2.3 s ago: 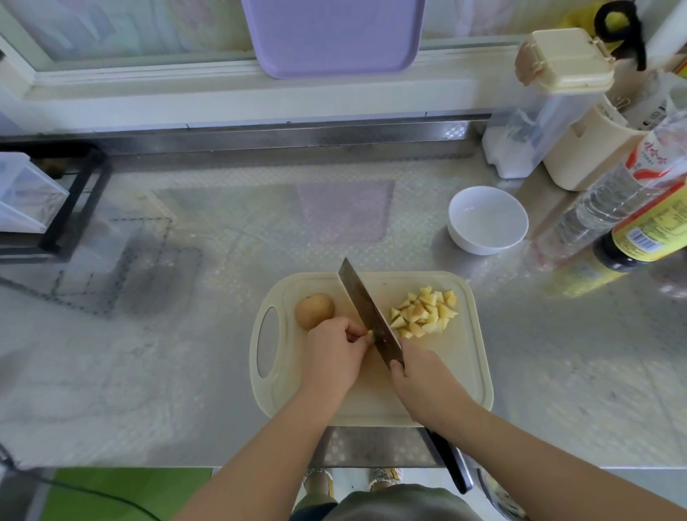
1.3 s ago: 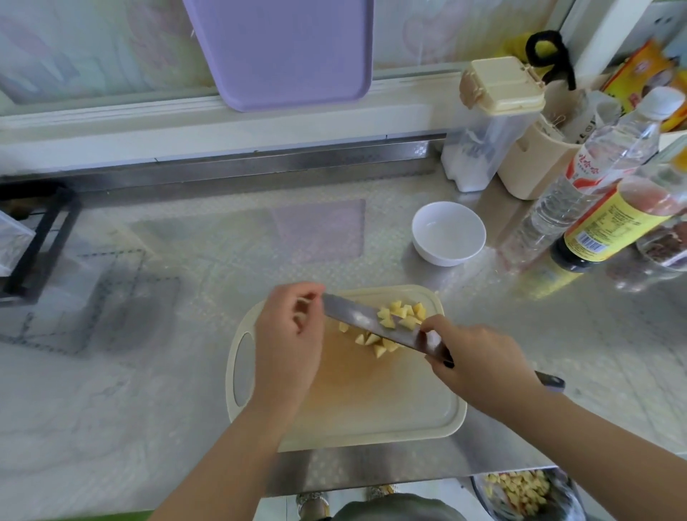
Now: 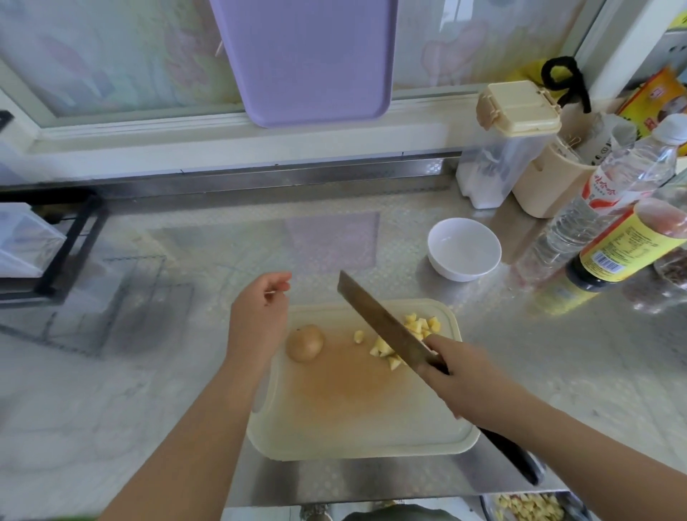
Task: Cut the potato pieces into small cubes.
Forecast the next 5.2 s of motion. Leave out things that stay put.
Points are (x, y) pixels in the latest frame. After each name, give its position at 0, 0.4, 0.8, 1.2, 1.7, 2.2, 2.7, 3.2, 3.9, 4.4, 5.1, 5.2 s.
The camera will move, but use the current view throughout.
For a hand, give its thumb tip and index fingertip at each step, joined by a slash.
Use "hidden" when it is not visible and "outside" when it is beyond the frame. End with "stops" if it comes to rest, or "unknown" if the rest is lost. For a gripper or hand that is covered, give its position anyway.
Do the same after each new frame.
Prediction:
cleaver with black handle: (406, 344) (364, 361) (375, 347) (353, 363) (351, 364) (335, 354) (339, 347) (368, 311) (359, 355) (349, 354) (359, 351) (359, 344)
brown unpeeled potato: (305, 343) (305, 340) (327, 360) (326, 365) (326, 365) (319, 361) (289, 343) (287, 343) stops
yellow potato wedge: hidden hidden hidden hidden hidden hidden (330, 355) (339, 354) (344, 361) (342, 357) (316, 334) (314, 337)
left hand: (278, 296)/(290, 275) (316, 350)/(302, 326) (337, 370)/(318, 339) (335, 364)/(322, 352) (333, 365)/(323, 354) (334, 368)/(325, 358) (308, 354)/(290, 328) (336, 346)/(345, 327) (343, 357)/(341, 352) (347, 358)/(344, 360) (307, 345)/(314, 334) (306, 341)/(311, 322)
right hand: (417, 365)/(418, 371) (375, 377)/(372, 386) (388, 371)/(387, 386) (367, 385)/(366, 388) (365, 388)/(365, 394) (350, 380)/(348, 380) (355, 370)/(351, 369) (380, 340)/(380, 352) (373, 379)/(371, 378) (371, 383)/(366, 385) (369, 374)/(368, 383) (371, 369)/(370, 380)

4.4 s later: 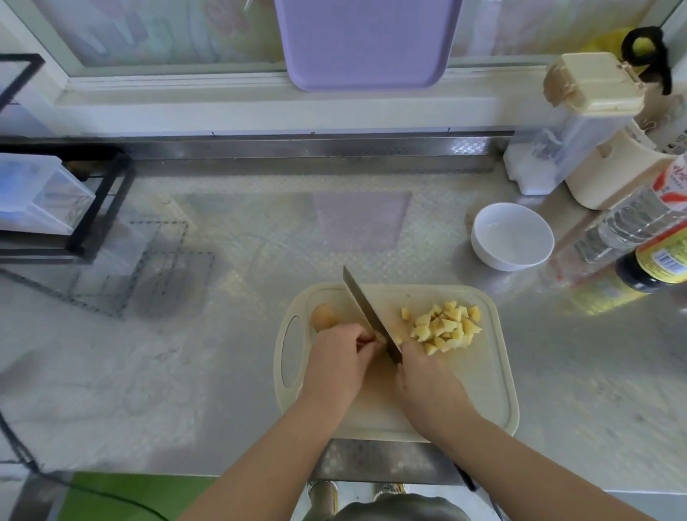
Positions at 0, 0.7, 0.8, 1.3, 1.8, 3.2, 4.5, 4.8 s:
cleaver with black handle: (383, 336) (395, 335) (397, 328) (436, 314) (445, 319) (413, 346) (421, 340) (417, 346)
yellow potato wedge: (378, 339) (350, 313) (348, 317) (363, 323) (380, 330) (389, 352) stops
left hand: (382, 341)/(379, 342) (340, 324)/(347, 313) (339, 320)/(345, 301) (370, 300)/(380, 280) (372, 315)/(388, 315) (394, 358)/(383, 342) (389, 362)/(383, 329) (396, 360)/(389, 343)
right hand: (405, 367)/(400, 369) (405, 358)/(403, 368) (409, 354)/(407, 365) (437, 331)/(445, 348) (446, 333)/(440, 340) (431, 375)/(430, 382) (435, 366)/(434, 374) (439, 374)/(437, 378)

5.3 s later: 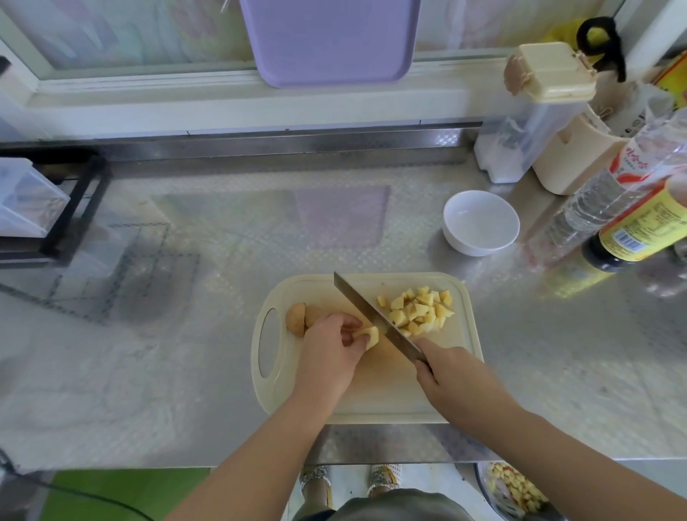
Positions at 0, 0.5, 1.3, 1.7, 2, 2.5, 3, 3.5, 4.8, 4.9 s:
cleaver with black handle: (394, 335) (391, 336) (390, 332) (385, 338) (382, 339) (383, 322) (389, 337) (385, 342) (390, 337) (386, 340)
yellow potato wedge: (368, 336) (369, 337) (364, 341) (365, 342) (365, 343) (364, 343) (367, 348) (366, 348) (368, 352) (363, 347)
left hand: (368, 335)/(363, 325) (365, 335)/(364, 332) (361, 345)/(359, 335) (363, 346)/(360, 341) (363, 344)/(360, 343) (366, 347)/(365, 330) (370, 354)/(365, 343) (372, 354)/(366, 353) (368, 359)/(364, 348) (368, 355)/(359, 349)
right hand: (416, 358)/(416, 366) (411, 359)/(410, 366) (408, 357)/(410, 368) (402, 362)/(405, 370) (398, 360)/(400, 366) (396, 344)/(394, 350) (404, 363)/(406, 374) (398, 365)/(398, 375) (407, 361)/(409, 371) (404, 365)/(405, 374)

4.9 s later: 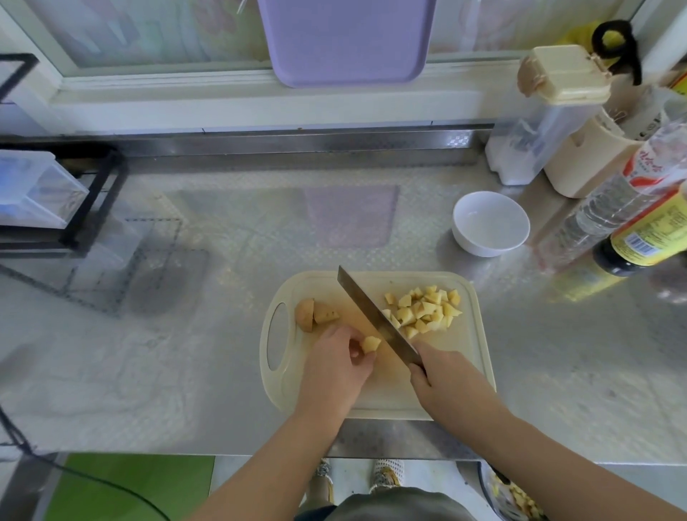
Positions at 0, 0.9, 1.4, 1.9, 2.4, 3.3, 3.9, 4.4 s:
cleaver with black handle: (393, 337) (375, 335) (398, 327) (394, 339) (401, 330) (390, 337) (392, 326) (395, 332)
yellow potato wedge: (370, 344) (367, 343) (365, 337) (358, 326) (370, 333) (374, 332) (371, 333) (371, 337)
left hand: (374, 351)/(367, 345) (372, 350)/(364, 351) (364, 336)/(363, 324) (362, 329)/(357, 316) (371, 341)/(369, 324) (373, 345)/(372, 336) stops
right hand: (411, 362)/(411, 371) (394, 358)/(391, 351) (414, 355)/(413, 367) (407, 364)/(408, 377) (419, 357)/(420, 367) (414, 361)/(406, 357) (405, 350)/(401, 350) (411, 357)/(410, 369)

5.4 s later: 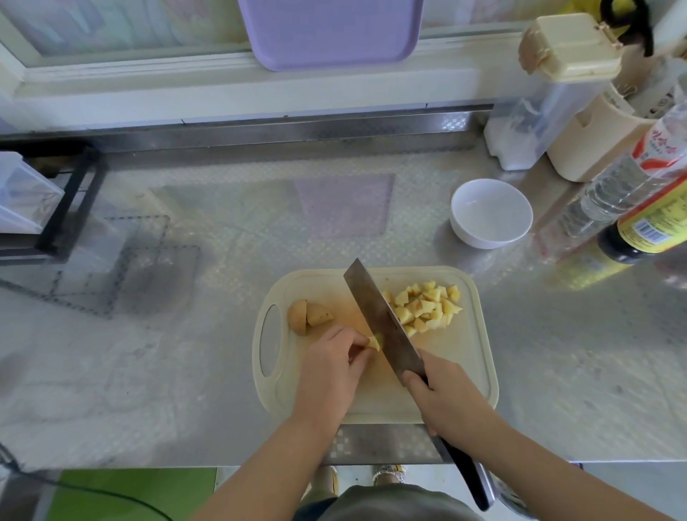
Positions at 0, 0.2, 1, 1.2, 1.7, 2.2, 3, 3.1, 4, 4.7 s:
cleaver with black handle: (394, 342) (388, 339) (395, 335) (388, 338) (382, 344) (379, 340) (396, 330) (395, 329) (386, 333) (386, 323)
yellow potato wedge: (374, 343) (373, 342) (363, 345) (363, 345) (365, 346) (366, 345) (359, 333) stops
left hand: (372, 352)/(368, 351) (372, 352)/(367, 351) (361, 354)/(354, 343) (364, 356)/(358, 351) (366, 356)/(361, 354) (367, 355)/(363, 353) (350, 339)/(354, 325) (362, 339)/(359, 326) (366, 335)/(364, 334) (366, 333)/(365, 331)
right hand: (406, 373)/(409, 385) (397, 366)/(399, 374) (411, 360)/(409, 367) (403, 365)/(404, 372) (398, 368)/(397, 371) (395, 365)/(393, 366) (409, 356)/(411, 365) (408, 356)/(409, 364) (394, 362)/(391, 370) (396, 346)/(393, 350)

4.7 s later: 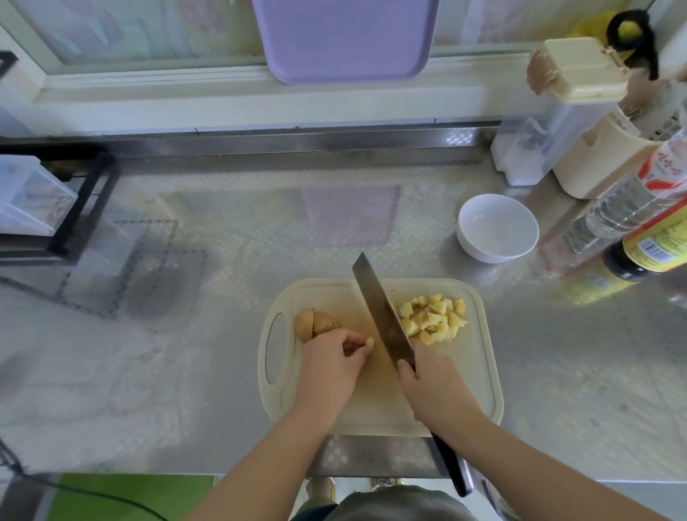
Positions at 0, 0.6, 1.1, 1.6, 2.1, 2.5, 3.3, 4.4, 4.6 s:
cleaver with black handle: (392, 334) (388, 344) (382, 343) (402, 322) (433, 315) (440, 345) (441, 352) (393, 332) (393, 333)
potato wedge with skin: (325, 322) (325, 322) (325, 322) (325, 322) (325, 322) (325, 322) (325, 322) (364, 330) (362, 351)
left hand: (372, 344)/(370, 342) (366, 344)/(367, 341) (365, 343)/(366, 343) (370, 341)/(371, 339) (322, 272)/(327, 263) (428, 346)/(426, 335) (429, 318)/(434, 317) (369, 330)/(370, 320) (363, 334)/(362, 334)
right hand: (401, 358)/(398, 362) (401, 371)/(401, 378) (397, 371)/(396, 378) (412, 351)/(409, 353) (454, 342)/(451, 322) (464, 356)/(458, 338) (461, 362)/(456, 346) (403, 358)/(401, 353) (402, 359)/(399, 354)

